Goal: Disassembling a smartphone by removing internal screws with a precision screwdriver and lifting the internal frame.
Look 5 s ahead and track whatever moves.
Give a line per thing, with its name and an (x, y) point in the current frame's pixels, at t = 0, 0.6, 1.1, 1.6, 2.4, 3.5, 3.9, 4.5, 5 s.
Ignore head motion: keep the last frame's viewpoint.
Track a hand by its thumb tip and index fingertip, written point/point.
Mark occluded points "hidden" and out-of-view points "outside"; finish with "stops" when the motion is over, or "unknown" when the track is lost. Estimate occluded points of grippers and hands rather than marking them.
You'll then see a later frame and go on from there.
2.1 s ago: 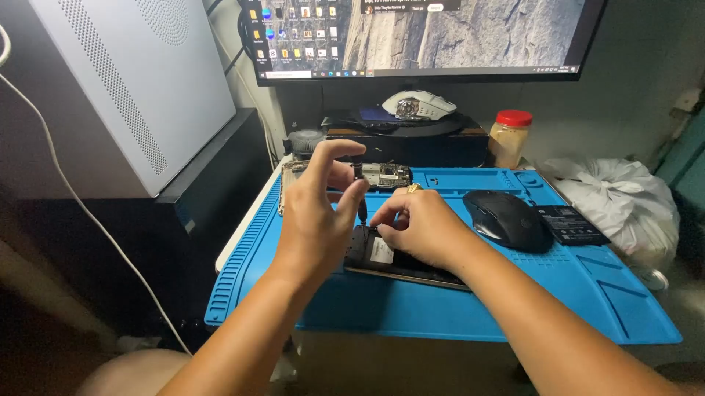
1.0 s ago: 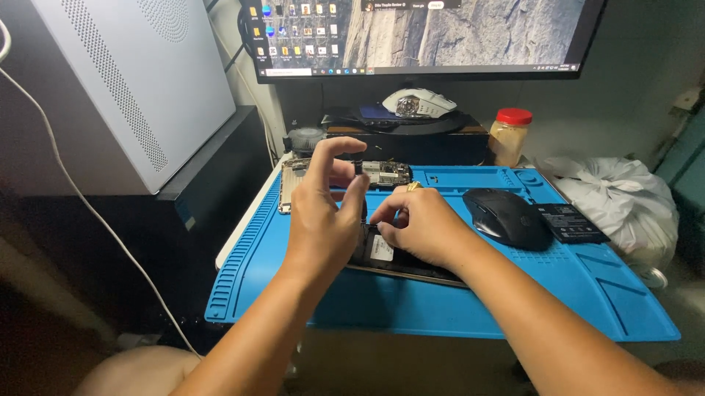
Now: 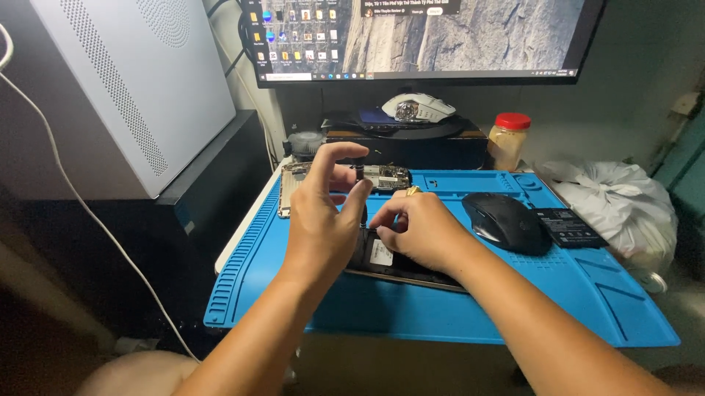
black precision screwdriver: (361, 190) (368, 190) (287, 186) (277, 196) (288, 190) (332, 200) (317, 188) (330, 201) (347, 201)
left hand: (367, 184)/(365, 153) (376, 187)/(376, 154) (301, 179)/(267, 144) (275, 190)/(244, 162) (283, 183)/(253, 157) (325, 192)/(304, 162) (317, 183)/(288, 146) (331, 199)/(311, 158) (347, 179)/(350, 146)

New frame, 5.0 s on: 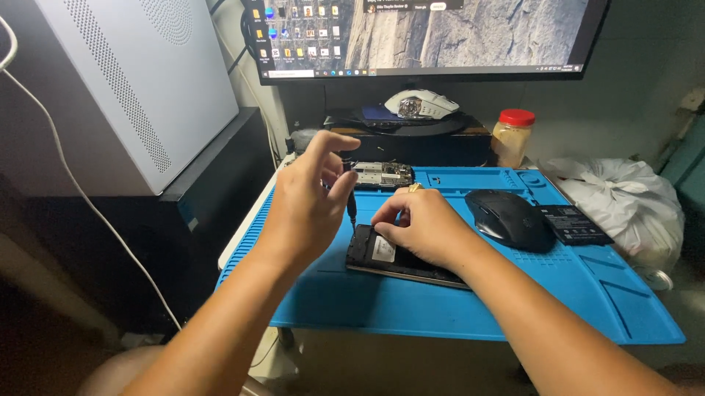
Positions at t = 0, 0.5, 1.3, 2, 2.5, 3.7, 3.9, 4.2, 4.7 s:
black precision screwdriver: (349, 198) (352, 203) (350, 204) (349, 205) (349, 205) (294, 200) (290, 199) (296, 195) (331, 199)
left hand: (349, 176)/(352, 142) (360, 174)/(373, 175) (356, 176)/(368, 170) (352, 176)/(367, 165) (348, 174)/(366, 166) (280, 182)/(292, 164) (277, 181)/(288, 161) (276, 174)/(285, 155) (308, 178)/(316, 162)

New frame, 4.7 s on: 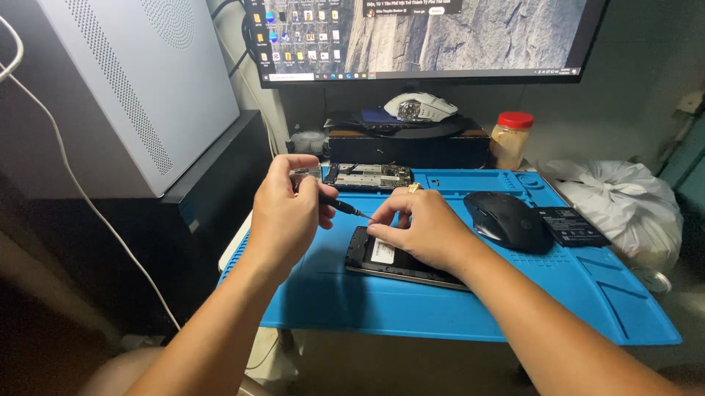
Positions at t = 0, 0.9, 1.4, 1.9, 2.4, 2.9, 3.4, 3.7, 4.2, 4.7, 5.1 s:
black precision screwdriver: (331, 201) (334, 201) (334, 195) (333, 211) (340, 211) stops
left hand: (308, 180)/(316, 164) (321, 176)/(323, 163) (326, 166)/(330, 147) (323, 176)/(339, 153) (341, 173)/(356, 172) (347, 171)/(361, 173) (348, 176)/(360, 172) (342, 183)/(361, 172) stops

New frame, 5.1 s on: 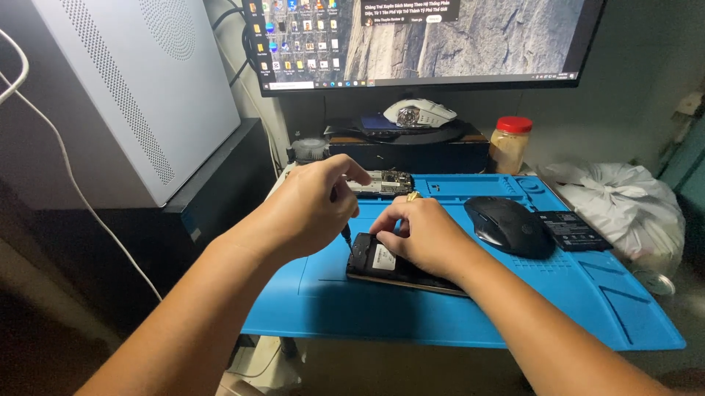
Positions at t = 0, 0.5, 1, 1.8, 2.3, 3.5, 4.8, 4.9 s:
black precision screwdriver: (344, 222) (345, 222) (322, 221) (326, 244) (323, 244) stops
left hand: (342, 192)/(361, 183) (344, 193)/(364, 181) (314, 178)/(330, 179) (339, 200)/(349, 198) (339, 207)/(345, 205) (340, 204)/(342, 205) stops

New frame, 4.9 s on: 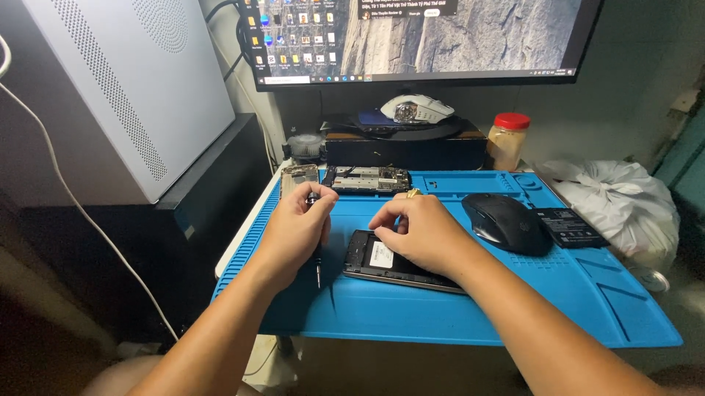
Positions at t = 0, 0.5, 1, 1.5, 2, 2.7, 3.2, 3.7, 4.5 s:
black precision screwdriver: (317, 240) (317, 240) (317, 240) (323, 213) (346, 201) (327, 191) (333, 192) (346, 193) (347, 193)
left hand: (333, 199)/(340, 199) (334, 201)/(339, 200) (334, 202)/(339, 200) (315, 183)/(317, 181) (340, 182)/(320, 170) (333, 183)/(300, 146) (341, 188)/(315, 151) (347, 194)/(340, 146) (350, 191)/(333, 154)
right hand: (381, 234)/(373, 232) (381, 234)/(373, 233) (380, 232)/(373, 233) (369, 212)/(373, 228) (380, 211)/(385, 232) (377, 230)/(376, 234) stops

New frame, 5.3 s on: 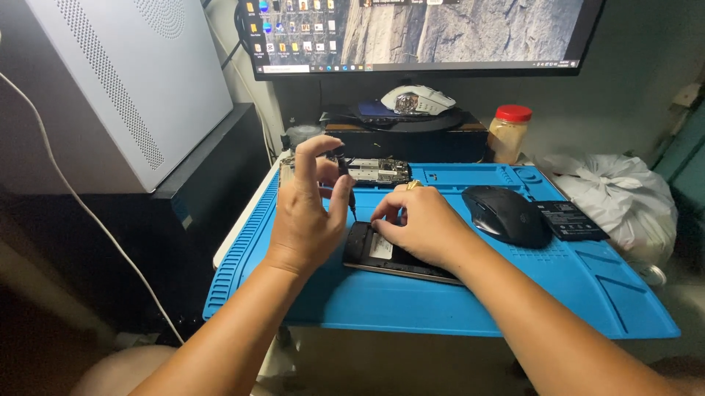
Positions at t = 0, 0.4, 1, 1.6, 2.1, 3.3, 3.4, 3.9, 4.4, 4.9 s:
black precision screwdriver: (347, 184) (343, 184) (346, 183) (345, 184) (323, 176) (339, 185) (343, 186) (350, 187) (353, 186) (365, 181)
left hand: (344, 180)/(335, 145) (342, 178)/(328, 149) (344, 176)/(336, 146) (343, 179)/(331, 150) (334, 177)/(318, 151) (349, 187)/(315, 138) (354, 189)/(325, 142) (360, 192)/(339, 144) (359, 192)/(345, 140) (366, 182)/(363, 133)

